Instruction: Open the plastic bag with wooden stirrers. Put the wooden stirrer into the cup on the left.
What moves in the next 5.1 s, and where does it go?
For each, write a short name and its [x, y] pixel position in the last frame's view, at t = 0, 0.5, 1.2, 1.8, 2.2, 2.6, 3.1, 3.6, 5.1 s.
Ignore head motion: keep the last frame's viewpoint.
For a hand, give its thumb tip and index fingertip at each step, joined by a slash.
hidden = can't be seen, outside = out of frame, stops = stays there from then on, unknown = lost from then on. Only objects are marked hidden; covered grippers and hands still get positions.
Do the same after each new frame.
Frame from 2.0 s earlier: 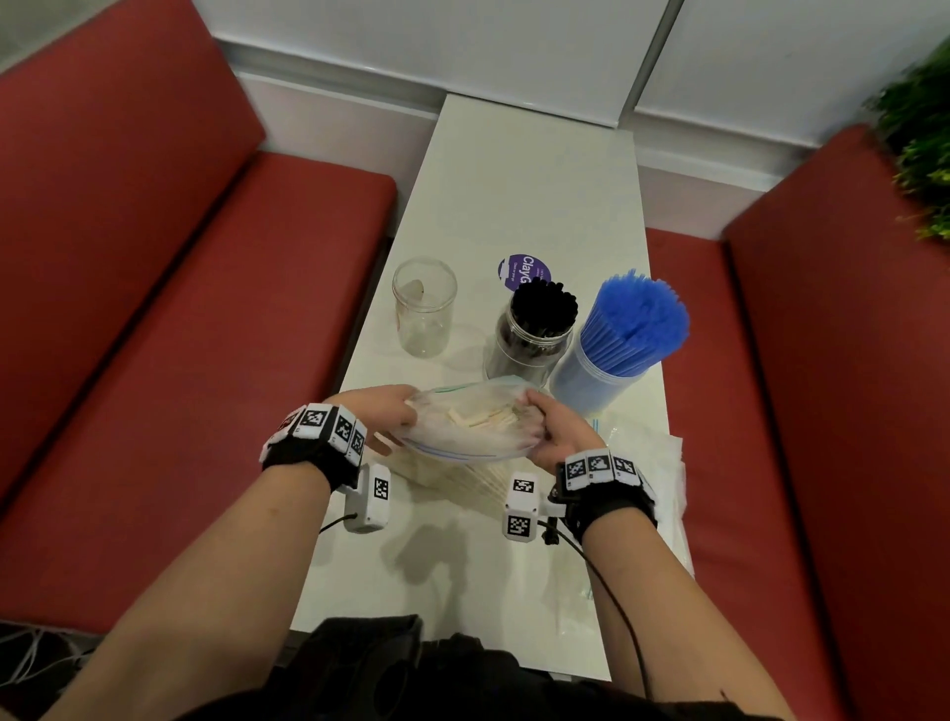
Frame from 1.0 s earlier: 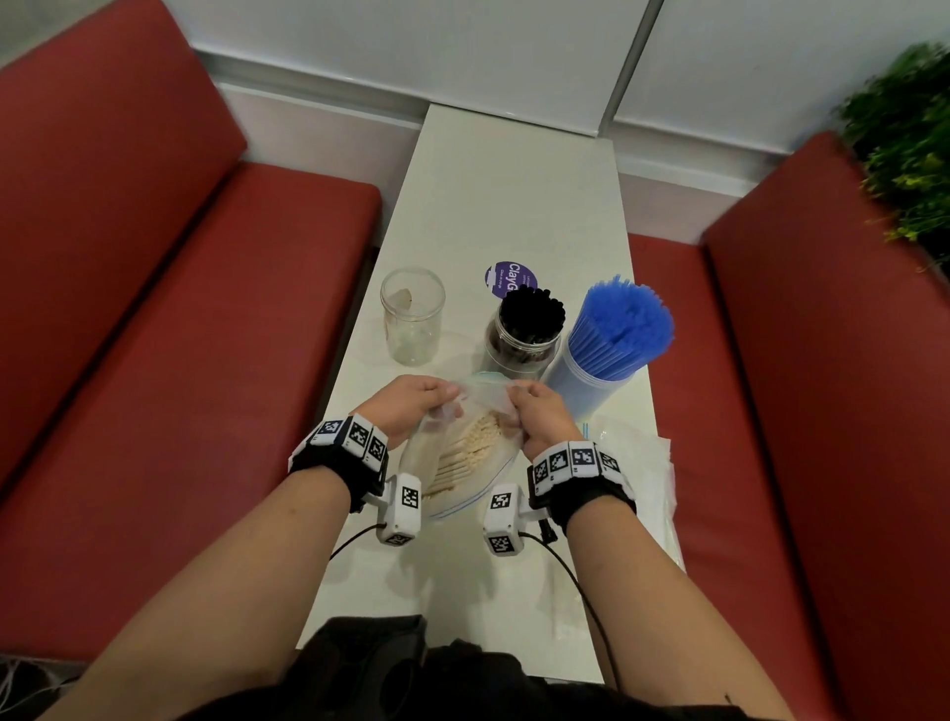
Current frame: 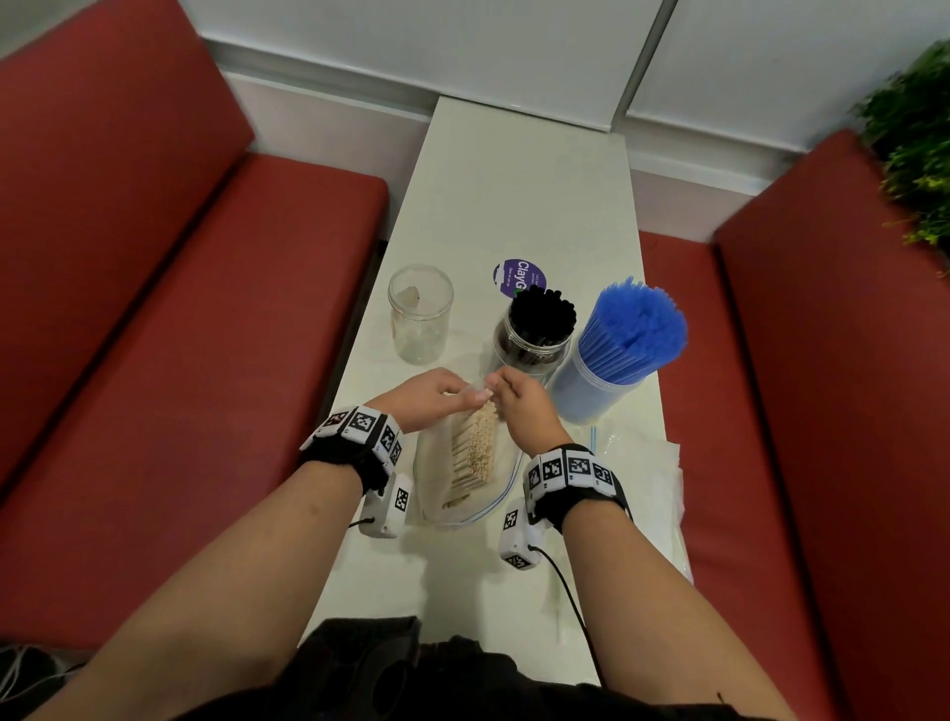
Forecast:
clear plastic zip bag of wooden stirrers: [469, 458] [452, 427] [456, 435] [454, 440] [461, 433] [451, 439] [454, 437] [451, 442] [453, 447]
bunch of wooden stirrers: hidden hidden hidden hidden [477, 385] [466, 417] [479, 382] [481, 385] [438, 272]
left hand: [492, 392]/[466, 418] [415, 370]/[416, 387] [407, 409]/[419, 404] [406, 412]/[417, 411] [413, 404]/[421, 400] [412, 409]/[425, 404] [406, 408]/[419, 400] [407, 404]/[415, 394] [403, 391]/[416, 382]
right hand: [493, 380]/[488, 396] [485, 398]/[478, 378] [497, 412]/[485, 389] [458, 443]/[464, 423] [468, 393]/[474, 383] [454, 438]/[458, 412] [469, 399]/[472, 392] [442, 389]/[465, 395] [416, 276]/[430, 284]

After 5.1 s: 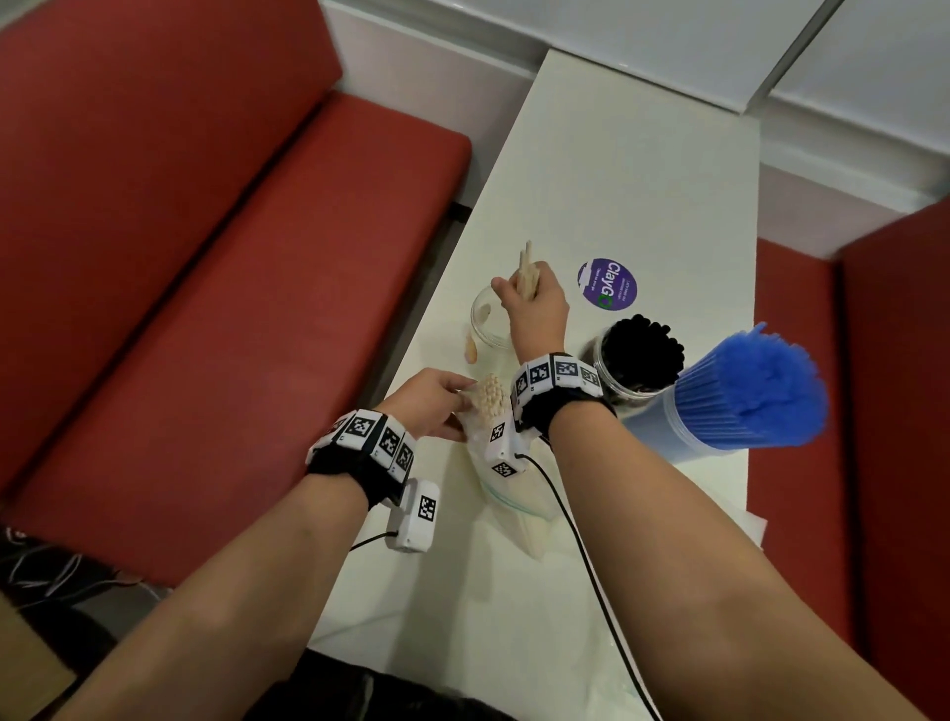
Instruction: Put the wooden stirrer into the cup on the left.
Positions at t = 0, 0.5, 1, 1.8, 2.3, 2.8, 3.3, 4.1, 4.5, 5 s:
clear plastic zip bag of wooden stirrers: [508, 479] [509, 469] [509, 479] [518, 490] [521, 489] [522, 493] [528, 491] [515, 496] [514, 491] [501, 486]
bunch of wooden stirrers: [525, 279] [502, 337] [502, 337] [502, 337] [502, 337] [502, 337] [502, 337] hidden hidden hidden
bunch of wooden stirrers: hidden hidden hidden hidden [550, 433] [577, 383] [568, 256] hidden hidden hidden
left hand: [463, 406]/[477, 396] [465, 413]/[478, 406] [459, 433]/[475, 415] [469, 442]/[484, 424] [465, 446]/[485, 425] [470, 445]/[487, 427] [475, 437]/[486, 421] [474, 428]/[494, 419] [468, 433]/[490, 427] [460, 442]/[470, 437]
right hand: [499, 281]/[514, 292] [514, 303]/[507, 285] [535, 463]/[535, 464] [519, 466]/[524, 463] [532, 435]/[528, 434] [567, 333]/[564, 338] [579, 206]/[583, 205] [469, 292]/[486, 252] [544, 298]/[531, 279] [501, 488]/[518, 451]

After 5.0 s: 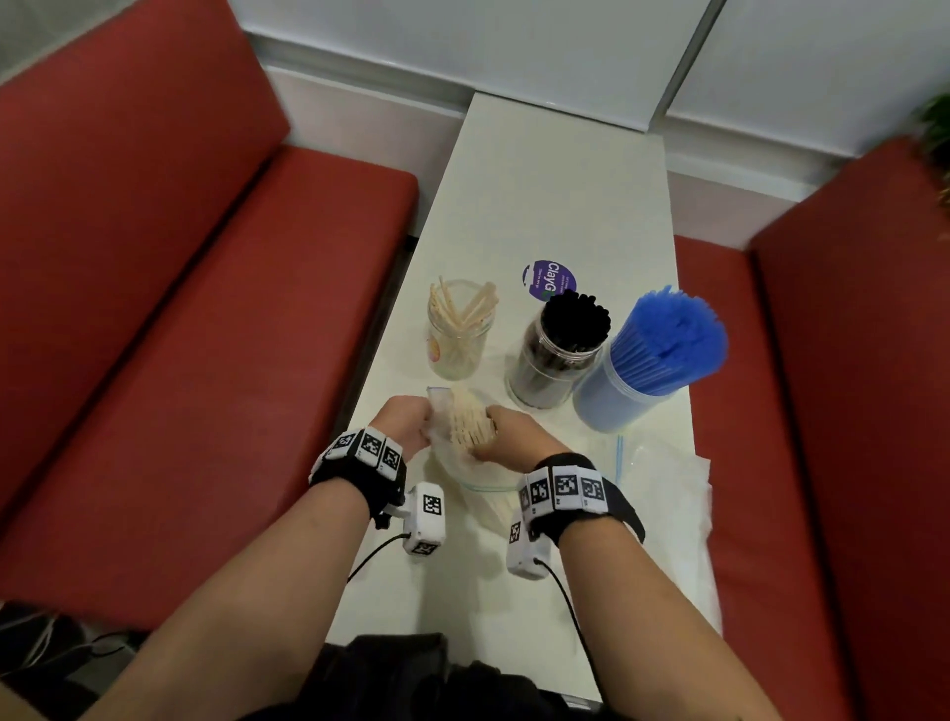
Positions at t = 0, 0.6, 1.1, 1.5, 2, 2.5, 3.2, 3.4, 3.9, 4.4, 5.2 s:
clear plastic zip bag of wooden stirrers: [472, 455] [474, 459] [461, 452] [464, 446] [473, 454] [466, 435] [471, 446] [471, 457] [482, 469] [483, 471] [472, 468]
bunch of wooden stirrers: hidden hidden hidden [493, 404] [512, 388] [511, 386] [508, 386] [512, 376] [513, 216] [470, 274] hidden
left hand: [430, 421]/[439, 415] [432, 395]/[453, 407] [429, 398]/[448, 406] [438, 393]/[448, 393] [442, 392]/[454, 406] [426, 378]/[441, 384] [434, 389]/[448, 397] [430, 403]/[443, 411] [412, 441]/[431, 417] [424, 422]/[442, 404] [438, 429]/[430, 422]
right hand: [471, 454]/[484, 423] [490, 432]/[496, 432] [465, 458]/[479, 436] [487, 418]/[487, 409] [482, 371]/[490, 372] [486, 368]/[489, 375] [481, 388]/[487, 389] [484, 360]/[492, 376] [489, 173]/[497, 212] [445, 272]/[458, 273] [454, 290]/[445, 278]

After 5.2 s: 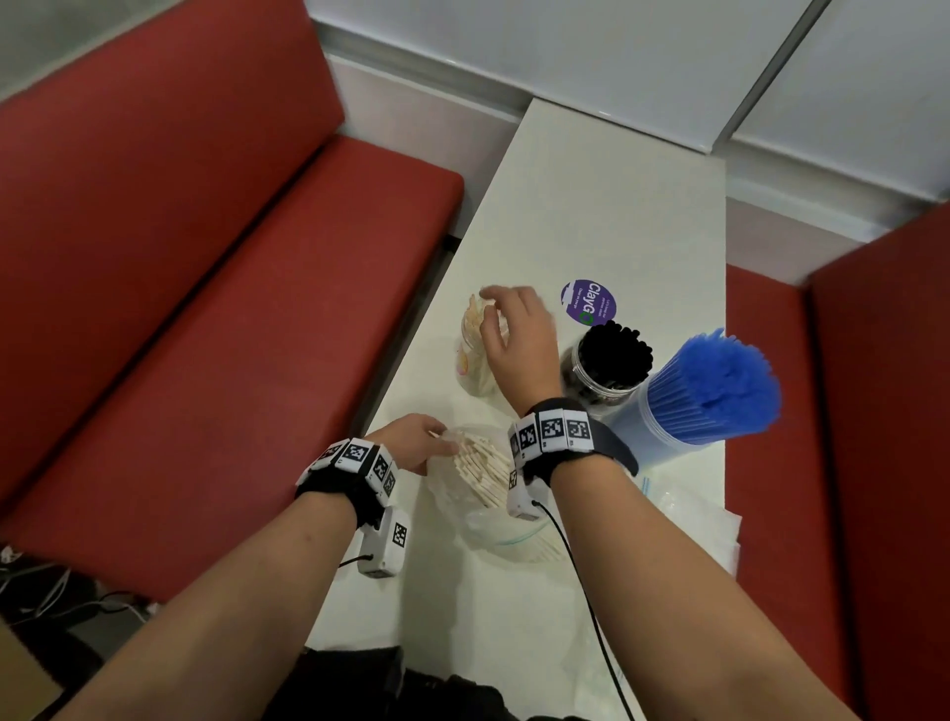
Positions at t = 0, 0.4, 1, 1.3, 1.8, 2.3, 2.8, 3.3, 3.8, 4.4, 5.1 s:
clear plastic zip bag of wooden stirrers: [487, 494] [492, 491] [489, 480] [494, 470] [489, 479] [491, 466] [485, 465] [489, 467] [496, 477] [491, 468] [481, 470]
bunch of wooden stirrers: hidden hidden hidden hidden [511, 463] [520, 432] [522, 427] [547, 394] [573, 236] [505, 310] hidden
left hand: [457, 448]/[449, 439] [449, 448]/[458, 446] [474, 422]/[479, 439] [494, 433]/[503, 447] [459, 423]/[465, 433] [459, 437]/[470, 439] [449, 419]/[456, 437] [453, 413]/[458, 427] [454, 440]/[462, 438] [460, 410]/[451, 433] [464, 413]/[457, 432]
right hand: [492, 312]/[483, 298] [503, 446]/[493, 433] [502, 482]/[513, 468] [495, 497]/[504, 444] [505, 470]/[514, 459] [508, 433]/[508, 431] [513, 435]/[503, 429] [542, 348]/[537, 346] [591, 197]/[596, 192] [508, 288]/[503, 270] [491, 378]/[475, 382]

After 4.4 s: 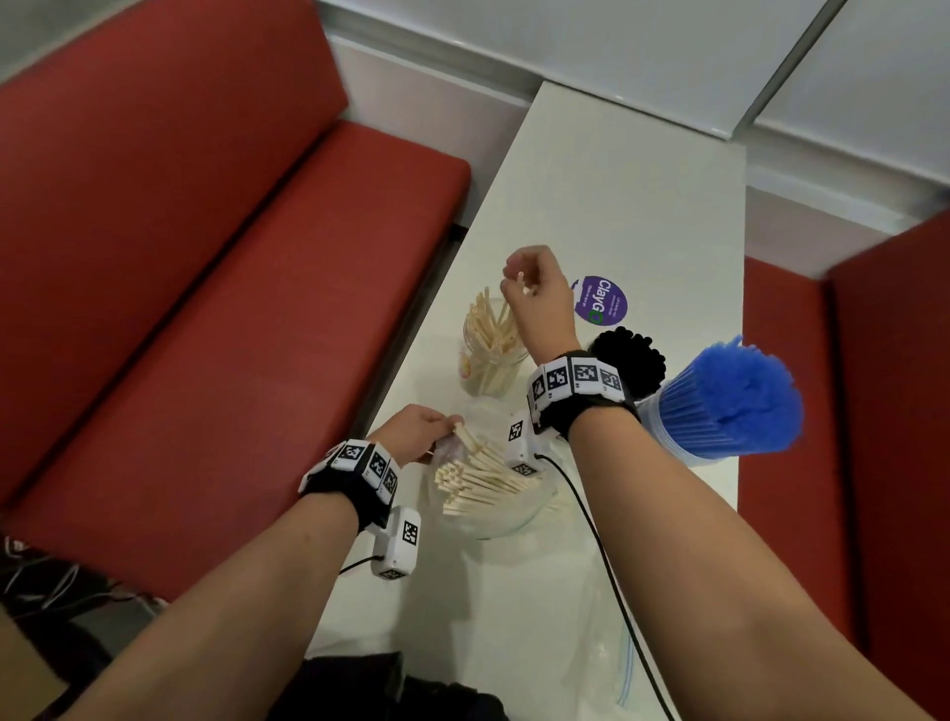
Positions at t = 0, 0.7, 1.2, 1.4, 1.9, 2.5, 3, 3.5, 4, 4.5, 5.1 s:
bunch of wooden stirrers: hidden hidden hidden [482, 475] [515, 444] [536, 428] [548, 427] [541, 436] [555, 418] [591, 242] [508, 319]
left hand: [461, 418]/[451, 441] [465, 420]/[458, 440] [457, 439]/[465, 441] [463, 428]/[468, 440] [470, 435]/[478, 440] [466, 442]/[476, 447] [444, 451]/[452, 454] [451, 448]/[462, 451] [449, 447]/[459, 451] [449, 441]/[457, 447] [463, 421]/[469, 429]
right hand: [513, 292]/[507, 272] [493, 389]/[476, 393] [498, 499]/[490, 456] [488, 505]/[490, 486] [506, 471]/[514, 468] [504, 431]/[517, 440] [518, 417]/[526, 441] [506, 413]/[514, 451] [523, 392]/[537, 432] [566, 182]/[572, 236] [505, 247]/[520, 265]

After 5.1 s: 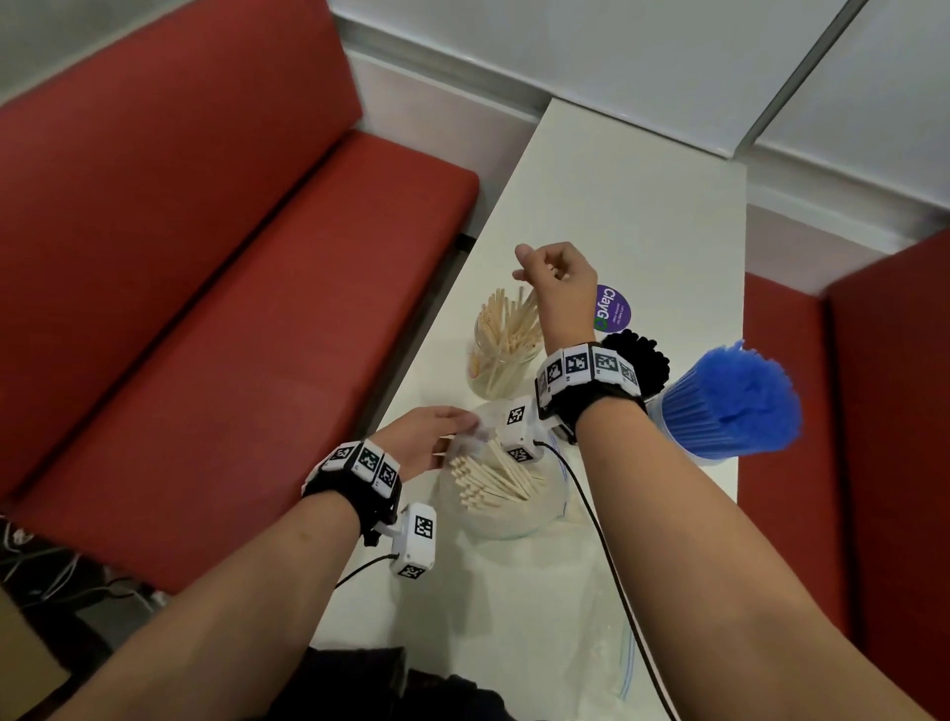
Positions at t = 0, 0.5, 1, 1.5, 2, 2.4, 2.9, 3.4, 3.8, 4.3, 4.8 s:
clear plastic zip bag of wooden stirrers: [502, 479] [490, 481] [482, 474] [491, 479] [493, 466] [494, 460] [491, 468] [493, 485] [494, 486] [507, 505] [507, 505]
bunch of wooden stirrers: hidden hidden hidden hidden hidden hidden [496, 457] [527, 416] [579, 345] [532, 388] [528, 401]
left hand: [472, 417]/[478, 425] [466, 444]/[470, 446] [451, 441]/[457, 439] [466, 450]/[472, 444] [470, 435]/[472, 447] [466, 422]/[479, 431] [464, 432]/[477, 442] [468, 451]/[471, 456] [462, 381]/[473, 399] [516, 394]/[531, 407] [537, 450]/[503, 459]
right hand: [519, 249]/[533, 266] [491, 311]/[511, 275] [541, 295]/[533, 247] [465, 338]/[476, 280] [508, 320]/[517, 280] [504, 474]/[503, 434] [497, 477]/[499, 474] [518, 426]/[518, 423] [572, 317]/[576, 313] [526, 325]/[533, 314] [483, 370]/[509, 401]

